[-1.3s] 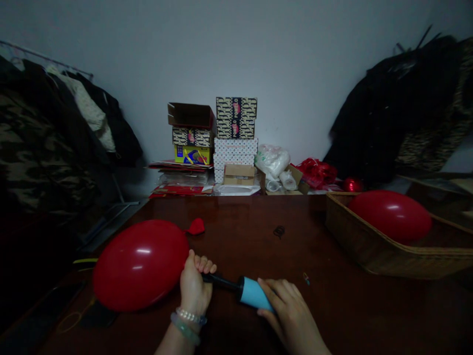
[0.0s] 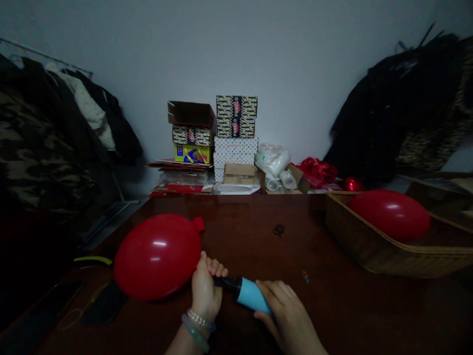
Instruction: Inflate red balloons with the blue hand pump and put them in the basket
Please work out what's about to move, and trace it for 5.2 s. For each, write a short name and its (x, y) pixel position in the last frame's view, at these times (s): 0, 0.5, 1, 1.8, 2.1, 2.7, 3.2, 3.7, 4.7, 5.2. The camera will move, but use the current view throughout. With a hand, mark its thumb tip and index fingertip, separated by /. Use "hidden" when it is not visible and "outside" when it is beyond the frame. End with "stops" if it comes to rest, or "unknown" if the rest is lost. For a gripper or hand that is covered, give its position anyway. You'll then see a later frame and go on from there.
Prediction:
red balloon: (157, 256) (144, 258) (148, 259) (135, 260) (145, 258) (142, 261) (132, 265) (154, 261) (154, 260) (126, 267)
blue hand pump: (245, 292) (248, 285) (249, 288) (250, 286) (248, 287) (244, 285) (250, 280) (244, 289) (244, 289) (247, 278)
left hand: (206, 248)/(207, 270) (199, 244)/(199, 264) (201, 246)/(202, 265) (194, 246)/(192, 263) (201, 248)/(201, 265) (201, 246)/(203, 266) (192, 243)/(193, 260) (205, 249)/(209, 270) (205, 249)/(209, 270) (192, 243)/(193, 260)
right hand: (261, 309)/(255, 284) (266, 303)/(262, 278) (267, 308)/(261, 283) (273, 303)/(267, 277) (266, 305)/(261, 280) (259, 302)/(256, 277) (271, 294)/(268, 272) (258, 306)/(254, 282) (258, 305)/(255, 281) (268, 295)/(265, 272)

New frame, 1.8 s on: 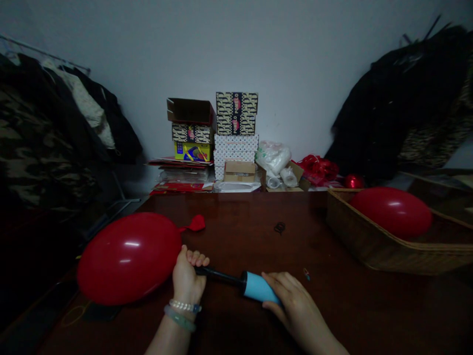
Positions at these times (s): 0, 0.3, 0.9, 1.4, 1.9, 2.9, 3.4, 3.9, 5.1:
red balloon: (129, 258) (140, 257) (137, 260) (126, 264) (148, 260) (148, 259) (120, 265) (142, 263) (146, 261)
left hand: (190, 244)/(187, 261) (197, 246)/(196, 263) (197, 244)/(198, 264) (188, 242)/(188, 258) (201, 247)/(204, 268) (201, 247)/(204, 268) (188, 242)/(188, 258) (197, 244)/(200, 264) (200, 246)/(203, 268)
right hand: (268, 301)/(262, 275) (261, 303)/(256, 278) (254, 299)/(252, 274) (266, 292)/(263, 270) (253, 304)/(249, 279) (253, 302)/(251, 279) (263, 292)/(261, 270) (255, 299)/(252, 277) (254, 303)/(248, 279)

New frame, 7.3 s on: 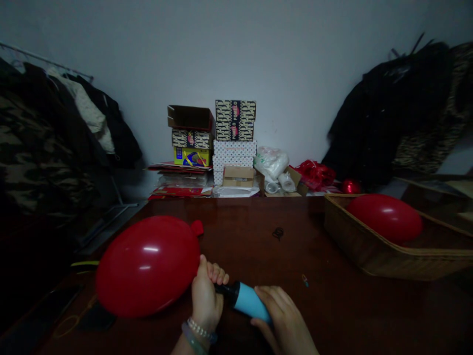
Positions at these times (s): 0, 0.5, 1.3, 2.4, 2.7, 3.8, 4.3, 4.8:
red balloon: (149, 266) (120, 273) (149, 267) (141, 267) (140, 270) (142, 271) (120, 274) (141, 272)
blue hand pump: (245, 298) (246, 286) (244, 298) (246, 296) (242, 296) (244, 296) (245, 285) (244, 294)
left hand: (204, 253)/(207, 277) (189, 246)/(191, 265) (204, 254)/(207, 279) (201, 252)/(202, 276) (201, 253)/(203, 277) (201, 253)/(204, 276) (187, 247)/(187, 265) (200, 252)/(202, 274)
right hand: (258, 315)/(254, 291) (268, 305)/(265, 279) (259, 317)/(253, 290) (263, 315)/(258, 290) (257, 315)/(253, 289) (259, 314)/(254, 288) (269, 302)/(264, 278) (259, 312)/(256, 286)

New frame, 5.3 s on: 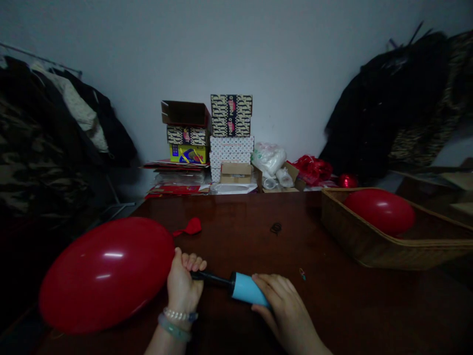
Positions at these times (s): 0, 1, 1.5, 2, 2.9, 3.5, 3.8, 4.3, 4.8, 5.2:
red balloon: (107, 275) (108, 278) (112, 276) (120, 273) (132, 273) (107, 273) (111, 275) (124, 274) (106, 274) (126, 270)
left hand: (182, 245)/(183, 266) (186, 246)/(189, 266) (185, 246)/(189, 266) (193, 249)/(197, 274) (197, 252)/(201, 274) (182, 245)/(179, 263) (185, 246)/(184, 264) (196, 250)/(200, 275) (185, 244)/(184, 265) (195, 248)/(196, 271)
right hand: (257, 304)/(253, 279) (259, 302)/(255, 278) (262, 300)/(257, 277) (254, 306)/(250, 281) (254, 309)/(250, 284) (266, 300)/(261, 275) (263, 301)/(259, 279) (253, 308)/(249, 281) (266, 299)/(261, 275) (261, 307)/(256, 282)

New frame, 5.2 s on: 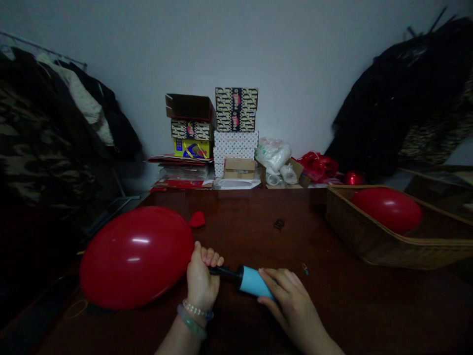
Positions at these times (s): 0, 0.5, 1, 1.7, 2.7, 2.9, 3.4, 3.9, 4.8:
red balloon: (137, 257) (128, 253) (132, 256) (105, 266) (131, 259) (111, 258) (138, 253) (124, 252) (135, 257)
left hand: (201, 239)/(202, 261) (195, 237)/(194, 258) (195, 237)/(196, 258) (189, 235)/(191, 255) (198, 239)/(201, 260) (189, 237)/(188, 256) (198, 240)/(201, 261) (193, 238)/(193, 260) (202, 241)/(203, 263)
right hand: (264, 296)/(259, 273) (263, 294)/(260, 270) (263, 297)/(259, 274) (267, 286)/(264, 264) (256, 296)/(254, 272) (263, 290)/(261, 267) (260, 300)/(257, 277) (257, 296)/(255, 273) (255, 298)/(251, 276)

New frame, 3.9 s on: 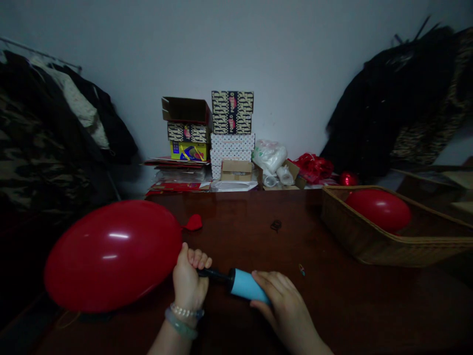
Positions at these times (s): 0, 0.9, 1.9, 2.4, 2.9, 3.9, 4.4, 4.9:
red balloon: (114, 256) (126, 262) (125, 261) (101, 263) (119, 261) (109, 269) (125, 267) (102, 272)
blue hand pump: (236, 282) (238, 284) (240, 283) (240, 276) (242, 278) (244, 275) (234, 282) (242, 275)
left hand: (188, 240)/(188, 263) (197, 243)/(199, 266) (197, 244)/(197, 265) (188, 240)/(185, 260) (189, 242)/(189, 261) (184, 240)/(185, 259) (194, 244)/(196, 266) (182, 241)/(180, 258)
right hand: (256, 299)/(253, 275) (253, 301)/(249, 278) (256, 299)/(253, 275) (263, 292)/(258, 269) (263, 295)/(258, 272) (267, 291)/(262, 269) (251, 300)/(246, 276) (268, 289)/(262, 268)

